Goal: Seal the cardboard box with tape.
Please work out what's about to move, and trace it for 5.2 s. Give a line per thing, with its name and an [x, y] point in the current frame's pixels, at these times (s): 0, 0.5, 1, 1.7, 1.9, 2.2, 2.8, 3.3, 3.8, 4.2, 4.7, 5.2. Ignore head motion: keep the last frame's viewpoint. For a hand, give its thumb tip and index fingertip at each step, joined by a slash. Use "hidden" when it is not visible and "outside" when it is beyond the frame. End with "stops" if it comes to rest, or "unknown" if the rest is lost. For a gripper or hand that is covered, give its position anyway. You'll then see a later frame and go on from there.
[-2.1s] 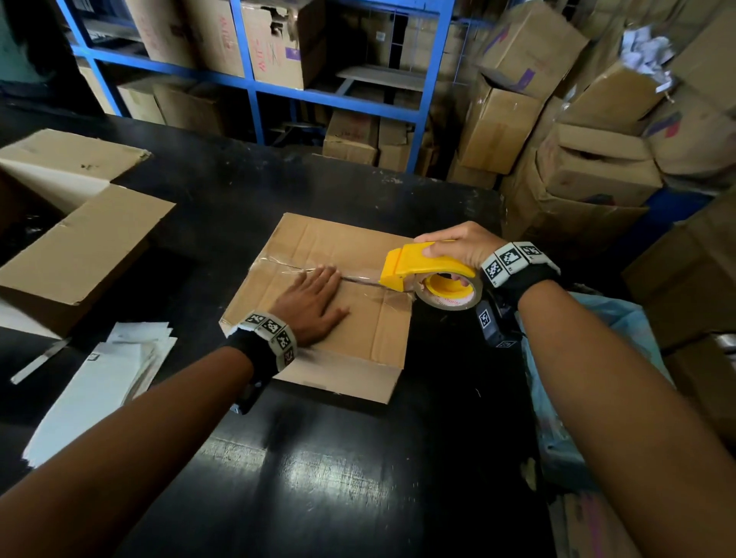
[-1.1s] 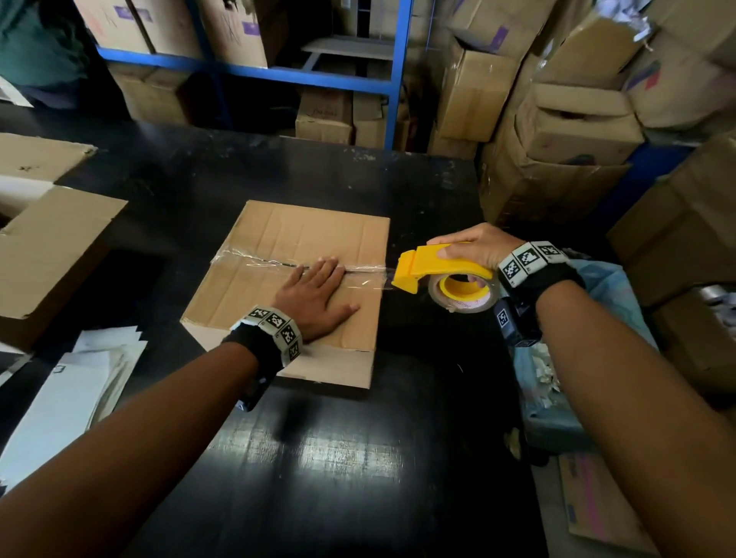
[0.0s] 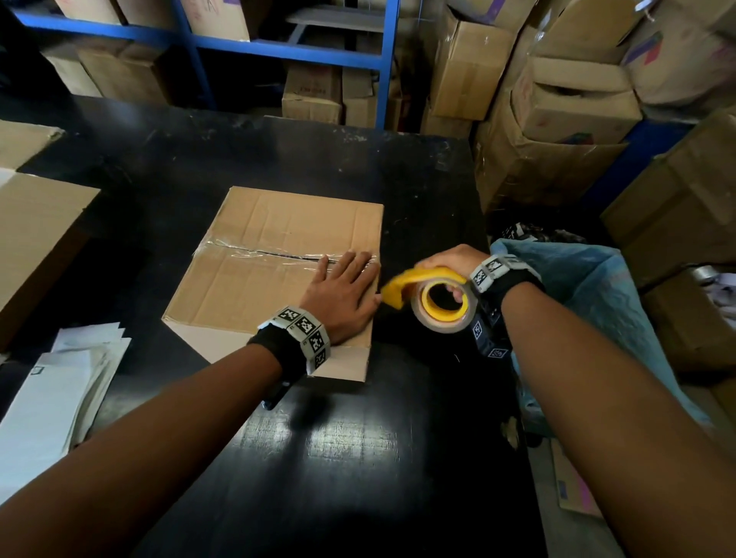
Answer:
closed cardboard box: [281, 277] [281, 277] [281, 277] [297, 284] [289, 283] [293, 284] [286, 283] [286, 283] [294, 284] [284, 283] [274, 279] [293, 276]
yellow tape dispenser: [432, 298] [426, 297] [419, 329] [404, 373] stops
left hand: [379, 293]/[377, 260] [399, 308]/[384, 278] [409, 325]/[392, 320] [234, 254]/[228, 224] [224, 252]/[214, 228] [218, 250]/[207, 230] [270, 284]/[278, 254] [272, 269]/[273, 242] [218, 244]/[212, 240] [248, 291]/[234, 262] [218, 255]/[219, 234] [237, 337]/[260, 276]
right hand: [423, 274]/[417, 273] [428, 281]/[421, 270] [423, 325]/[423, 296] [388, 274]/[401, 272] [365, 261]/[376, 246] [369, 262]/[383, 250] [334, 270]/[337, 247] [323, 267]/[320, 254] [374, 256]/[387, 243] [356, 260]/[357, 232] [331, 265]/[341, 274] [338, 275]/[363, 252]

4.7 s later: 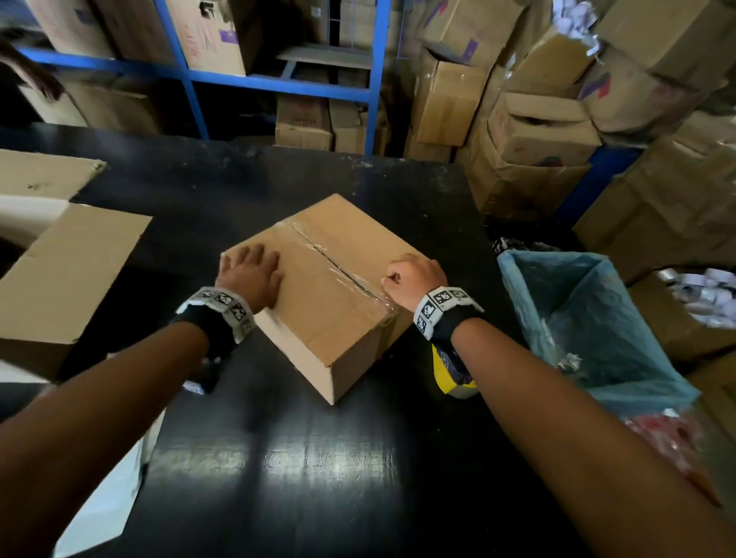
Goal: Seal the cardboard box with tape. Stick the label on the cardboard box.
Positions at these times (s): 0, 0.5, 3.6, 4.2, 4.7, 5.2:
closed cardboard box: [330, 292] [348, 289] [355, 279] stops
white shipping label: hidden hidden [91, 438] [19, 415] [177, 384] [251, 305]
left hand: [282, 272]/[276, 253] [322, 342]/[320, 290] unknown
right hand: [386, 276]/[395, 284] [392, 285]/[407, 264] [76, 440]/[88, 428] [22, 427]/[44, 406] [197, 389]/[199, 367] [268, 304]/[283, 305]

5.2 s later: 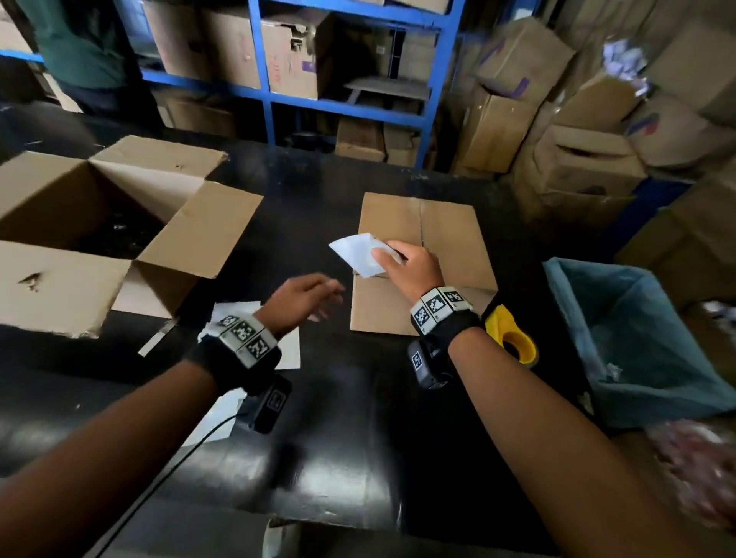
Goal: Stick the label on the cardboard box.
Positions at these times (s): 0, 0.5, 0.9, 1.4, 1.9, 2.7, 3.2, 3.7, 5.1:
white shipping label: [363, 253] [360, 221] [371, 204] [381, 192] [385, 199] [373, 219] [379, 216] [379, 222] [410, 211]
white label backing paper: hidden hidden hidden hidden hidden hidden [373, 228] [367, 236] [325, 345]
left hand: [334, 284]/[343, 294] [354, 204]/[356, 213] [348, 202]/[349, 205] [348, 224]/[351, 219] [352, 228]/[358, 218] [371, 229]/[367, 218] [354, 232]/[361, 226] [353, 236]/[349, 232] [329, 333]/[334, 339]
right hand: [379, 251]/[385, 258] [359, 225]/[369, 213] [383, 218]/[400, 198] [392, 205]/[401, 201] [396, 210]/[406, 205] [376, 226]/[375, 224] [400, 211]/[396, 213] [406, 212]/[398, 210] [448, 185]/[440, 189]

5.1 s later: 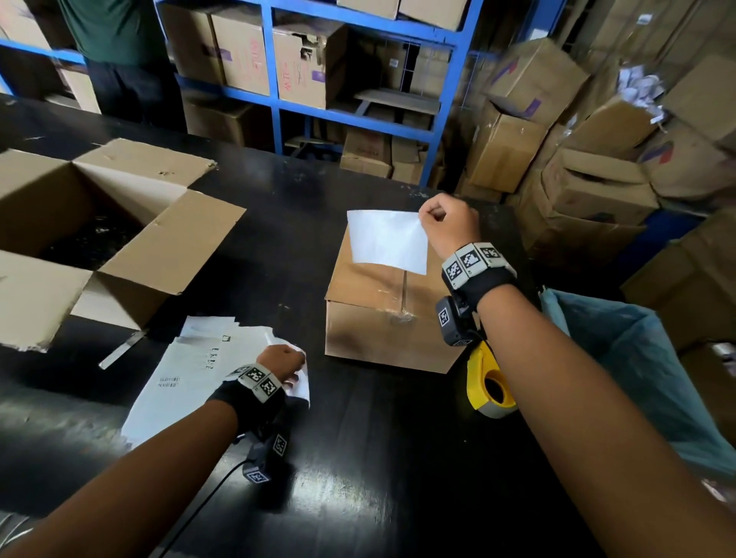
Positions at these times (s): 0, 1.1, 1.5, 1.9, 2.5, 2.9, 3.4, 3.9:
white shipping label: [388, 239] [352, 235] [359, 236] [362, 252] [366, 267] [366, 267] [369, 275] [363, 260]
white label backing paper: [294, 370] [338, 380] stops
left hand: [296, 360]/[300, 368] [339, 226]/[340, 233] [336, 229]/[332, 233] [336, 245]/[333, 252] [341, 258]/[338, 263] [342, 262]/[337, 262] [377, 261]/[378, 244] [381, 307]/[398, 288]
right hand: [429, 214]/[420, 218] [353, 256]/[356, 250] [386, 229]/[386, 228] [385, 244]/[384, 248] [385, 261]/[390, 259] [382, 264]/[388, 261] [407, 267]/[413, 254] [417, 267]/[418, 256]

